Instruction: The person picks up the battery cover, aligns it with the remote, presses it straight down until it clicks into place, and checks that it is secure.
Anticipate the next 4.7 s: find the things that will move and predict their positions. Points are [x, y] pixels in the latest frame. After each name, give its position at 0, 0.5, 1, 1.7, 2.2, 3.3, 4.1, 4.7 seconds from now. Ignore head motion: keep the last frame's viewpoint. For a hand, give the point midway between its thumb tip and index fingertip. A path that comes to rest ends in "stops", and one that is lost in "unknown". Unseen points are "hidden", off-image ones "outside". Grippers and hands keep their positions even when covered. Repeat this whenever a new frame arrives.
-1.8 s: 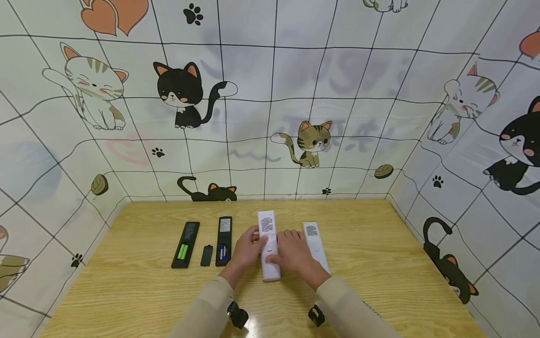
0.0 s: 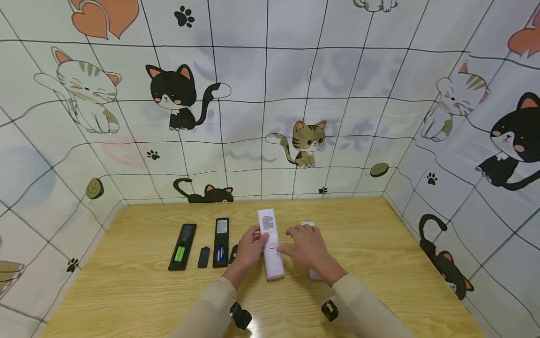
white remote control: [271, 244] [285, 244] [290, 244] [290, 248] stops
left hand: [270, 230] [283, 229] [288, 231] [290, 236] [288, 239] [282, 236] [260, 226] [230, 226]
right hand: [285, 241] [303, 238] [309, 239] [311, 241] [311, 241] [308, 243] [290, 245] [269, 250]

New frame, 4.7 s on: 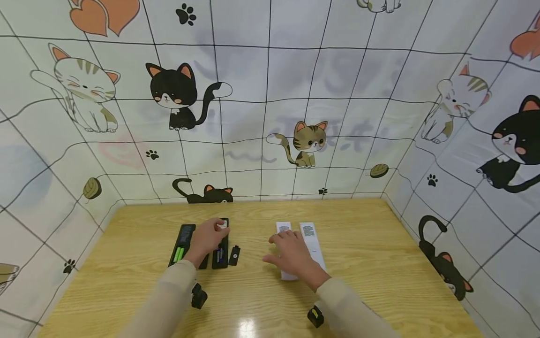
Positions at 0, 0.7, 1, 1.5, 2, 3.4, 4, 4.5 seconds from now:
left hand: [230, 227] [219, 230] [219, 231] [220, 229] [222, 229] stops
right hand: [270, 251] [252, 255] [244, 256] [239, 253] stops

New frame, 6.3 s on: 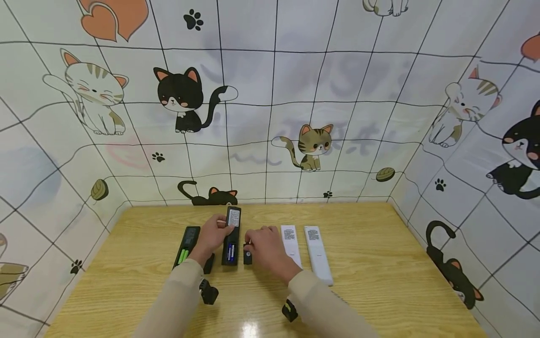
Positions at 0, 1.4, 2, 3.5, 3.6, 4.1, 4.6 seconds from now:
black remote with white label: [232, 237] [265, 244] [269, 247] stops
black battery cover with white sticker: [248, 253] [284, 245] [288, 247] [269, 259] [269, 259] [269, 266] [269, 266]
left hand: [233, 223] [265, 231] [268, 234] stops
right hand: [248, 246] [287, 244] [289, 244] [271, 254] [270, 255] [269, 261] [270, 261]

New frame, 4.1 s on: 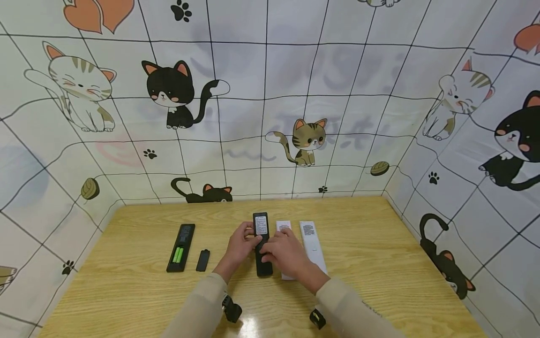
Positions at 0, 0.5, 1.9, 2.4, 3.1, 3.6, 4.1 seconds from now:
right hand: [264, 257] [265, 257] [271, 245] stops

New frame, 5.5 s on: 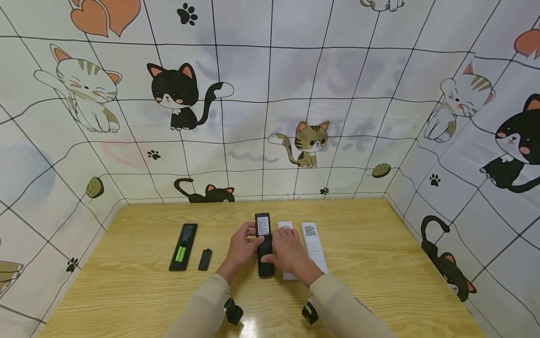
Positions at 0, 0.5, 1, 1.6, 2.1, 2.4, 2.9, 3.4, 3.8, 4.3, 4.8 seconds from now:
black remote with white label: [265, 245] [265, 244] [265, 245] [264, 244] [267, 248] [269, 251] stops
left hand: [265, 232] [266, 232] [266, 232] [263, 231] [266, 234] [268, 238] [269, 241] [268, 242] [267, 242] [263, 240] [257, 239]
right hand: [270, 247] [271, 246] [271, 248] [271, 246] [282, 245] [287, 246] [290, 247] [290, 247] [290, 248] [288, 249] [285, 249]

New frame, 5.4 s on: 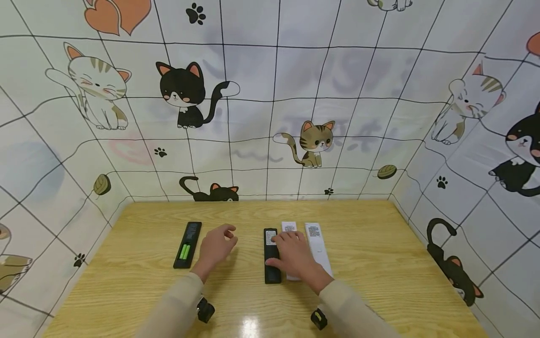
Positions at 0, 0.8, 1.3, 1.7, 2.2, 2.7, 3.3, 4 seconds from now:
black remote with green batteries: [187, 245] [187, 245] [187, 245] [188, 244] [188, 244] [190, 243] [191, 240] [196, 236]
plain black battery cover: [209, 258] [209, 258] [209, 258] [209, 258] [208, 257] [208, 258] [207, 263] [221, 250]
left hand: [239, 234] [188, 229] [182, 234] [188, 234] [191, 234] [194, 233] [195, 228] [199, 223]
right hand: [272, 251] [236, 256] [222, 256] [215, 254] [212, 256] [212, 255] [209, 258] [222, 248]

